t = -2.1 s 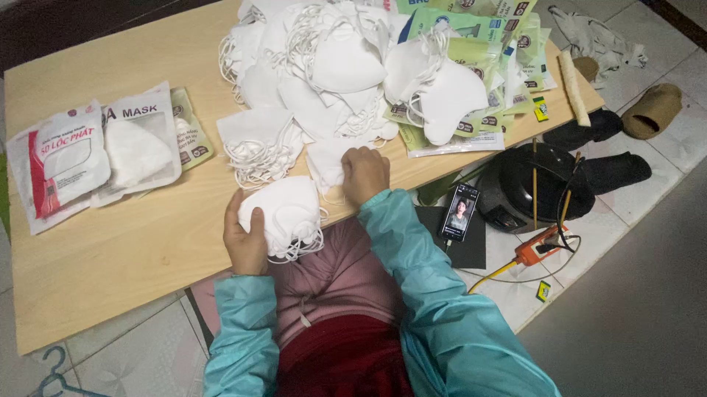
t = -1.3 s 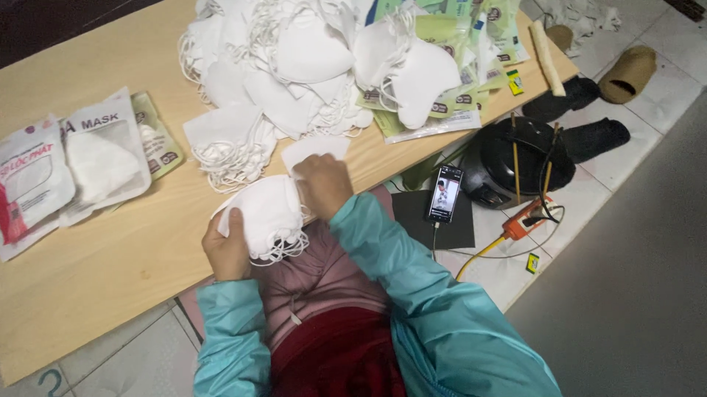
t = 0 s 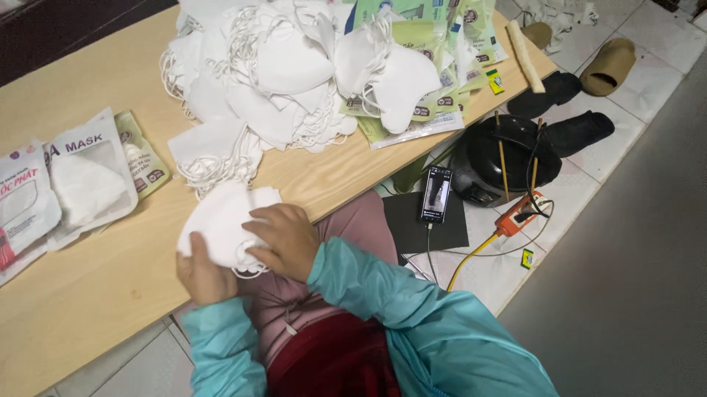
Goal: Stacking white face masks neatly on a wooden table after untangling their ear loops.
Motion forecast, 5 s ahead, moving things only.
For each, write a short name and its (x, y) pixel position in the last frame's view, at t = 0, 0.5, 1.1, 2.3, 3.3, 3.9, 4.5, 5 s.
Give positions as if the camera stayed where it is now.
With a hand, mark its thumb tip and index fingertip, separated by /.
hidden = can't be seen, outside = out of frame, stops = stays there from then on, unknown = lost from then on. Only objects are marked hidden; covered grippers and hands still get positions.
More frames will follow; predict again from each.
stack of white face masks: (219, 228) (166, 242) (243, 222) (240, 230) (247, 225) (253, 224) (242, 229) (254, 226)
small stack of white face masks: (263, 203) (255, 217) (303, 160) (312, 171) stops
left hand: (194, 230)/(192, 223) (141, 263)/(135, 248) (218, 224)/(210, 219) (204, 232)/(224, 222) (215, 230)/(211, 224) (224, 230)/(223, 219) (224, 224)/(225, 223) (225, 232)/(217, 215)
right hand: (248, 251)/(242, 226) (251, 262)/(238, 233) (281, 190)/(289, 161) (268, 216)/(265, 212) (301, 176)/(297, 164) (308, 169)/(302, 158) (254, 229)/(250, 227) (311, 171)/(308, 160)

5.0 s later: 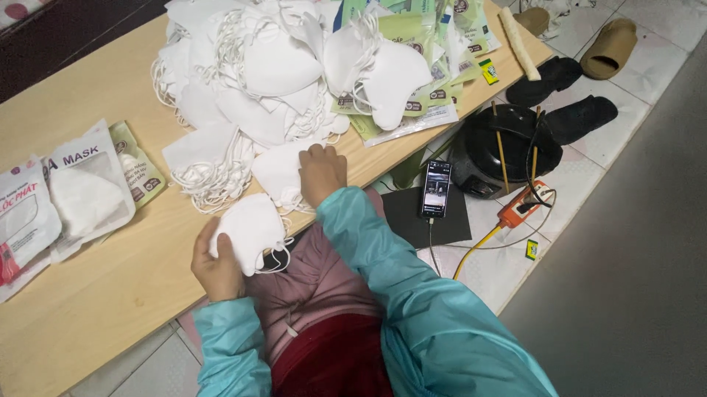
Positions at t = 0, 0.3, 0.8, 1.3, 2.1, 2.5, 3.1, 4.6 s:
stack of white face masks: (251, 229) (254, 229) (254, 229) (256, 230) (237, 233) (247, 232) (252, 232) (254, 231)
left hand: (222, 236)/(212, 220) (223, 235)/(221, 224) (225, 236)/(223, 224) (225, 235)/(223, 224) (220, 227)/(222, 225) (221, 232)/(195, 221) (221, 235)/(216, 224) (220, 236)/(219, 223)
right hand: (304, 172)/(302, 160) (307, 176)/(303, 166) (293, 170)/(292, 161) (302, 172)/(300, 170) (253, 237)/(254, 233) (296, 186)/(296, 174) (290, 173)/(289, 165) (300, 182)/(295, 172)

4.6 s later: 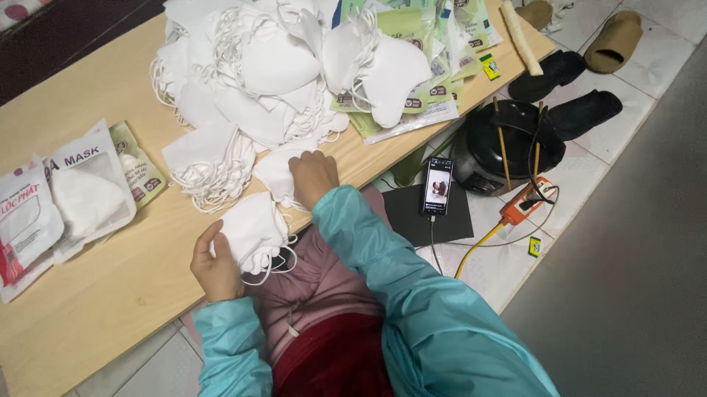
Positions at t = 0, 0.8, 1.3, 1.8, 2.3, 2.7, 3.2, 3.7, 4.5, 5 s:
stack of white face masks: (254, 230) (239, 239) (248, 234) (250, 232) (254, 241) (238, 235) (253, 232) (254, 232) (238, 233) (196, 233)
left hand: (219, 235)/(218, 223) (192, 232)/(220, 223) (222, 232)/(216, 227) (218, 233)/(199, 224) (212, 229)/(224, 225) (201, 230)/(217, 224) (217, 232)/(215, 228) (218, 231)/(216, 228) (225, 231)/(212, 229) (168, 246)/(155, 241)
right hand: (299, 181)/(294, 171) (265, 233)/(252, 220) (273, 211)/(261, 202) (298, 184)/(292, 173) (264, 193)/(254, 182) (251, 242)/(245, 233) (299, 182)/(297, 168) (300, 177)/(296, 169) (255, 238)/(250, 232) (242, 269)/(237, 210)

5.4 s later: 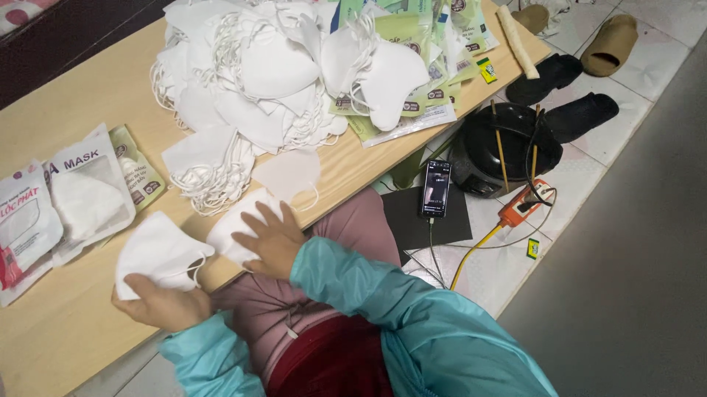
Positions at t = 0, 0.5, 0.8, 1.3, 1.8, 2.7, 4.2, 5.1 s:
stack of white face masks: (161, 254) (241, 231) (241, 232) (244, 233) (231, 243) (235, 233) (246, 229) (230, 227)
small stack of white face masks: (241, 225) (278, 177) stops
white face mask: (287, 173) (287, 173) (272, 162) (249, 144) (66, 262) (102, 233) hidden hidden
left hand: (129, 276)/(125, 276) (219, 240)/(180, 226) (216, 241)/(213, 227) (218, 242)/(217, 228) (201, 237)/(220, 223) (223, 229)/(223, 219) (225, 231)/(224, 222) (215, 226)/(218, 223)
right hand: (244, 265)/(232, 235) (273, 207)/(275, 179) (298, 169)/(293, 154) (319, 139)/(322, 133) (266, 207)/(260, 210) (278, 216)/(282, 218) (289, 181)/(285, 173) (232, 251)/(240, 239)

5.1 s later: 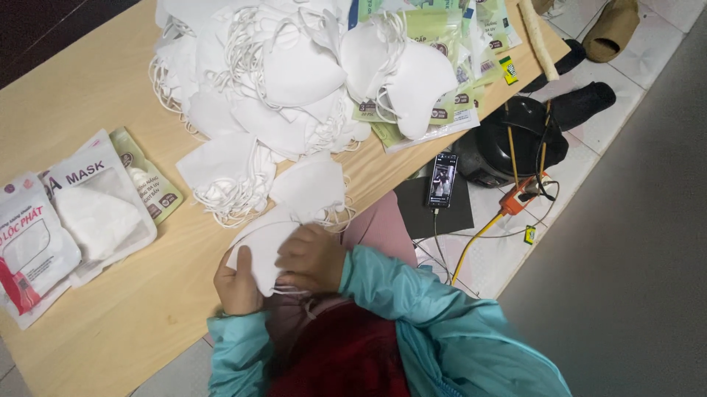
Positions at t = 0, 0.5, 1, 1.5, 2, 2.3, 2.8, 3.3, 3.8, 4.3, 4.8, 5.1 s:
left hand: (242, 246)/(244, 241) (239, 250)/(220, 239) (248, 253)/(249, 244) (248, 251)/(248, 241) (211, 262)/(235, 240) (249, 252)/(243, 244) (246, 252)/(246, 242) (247, 253)/(246, 242) (243, 249)/(242, 242) (247, 252)/(241, 242) (245, 249)/(247, 241) (244, 248)/(248, 245)
right hand: (273, 280)/(277, 265) (317, 208)/(314, 197) (318, 201)/(319, 181) (322, 184)/(320, 177) (273, 243)/(276, 245) (298, 213)/(298, 201) (315, 191)/(317, 164) (316, 179)/(322, 150) (286, 238)/(287, 216) (319, 189)/(324, 159) (312, 179)/(318, 164) (283, 234)/(285, 220)

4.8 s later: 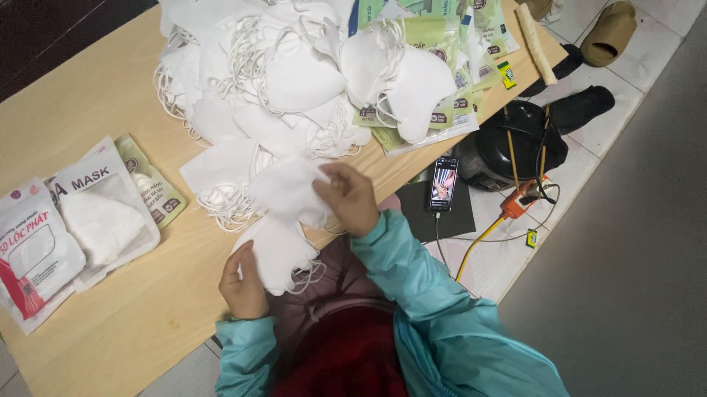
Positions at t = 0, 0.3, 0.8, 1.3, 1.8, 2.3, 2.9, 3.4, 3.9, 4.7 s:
white face mask: hidden hidden hidden hidden hidden hidden hidden (310, 185) (303, 194) (339, 169)
left hand: (247, 252)/(250, 244) (247, 251)/(251, 248) (250, 253)/(247, 248) (251, 255)/(248, 245) (236, 258)/(250, 245) (247, 256)/(241, 246) (250, 255)/(248, 247) (251, 254)/(245, 246) (244, 261)/(240, 256) (251, 257)/(251, 246)
right hand: (313, 183)/(320, 168) (285, 237)/(286, 223) (322, 196)/(326, 172) (328, 178)/(330, 175) (289, 230)/(289, 228) (322, 193)/(328, 168) (341, 166)/(344, 162) (289, 222)/(289, 216) (317, 198)/(326, 167) (356, 161)/(354, 152)

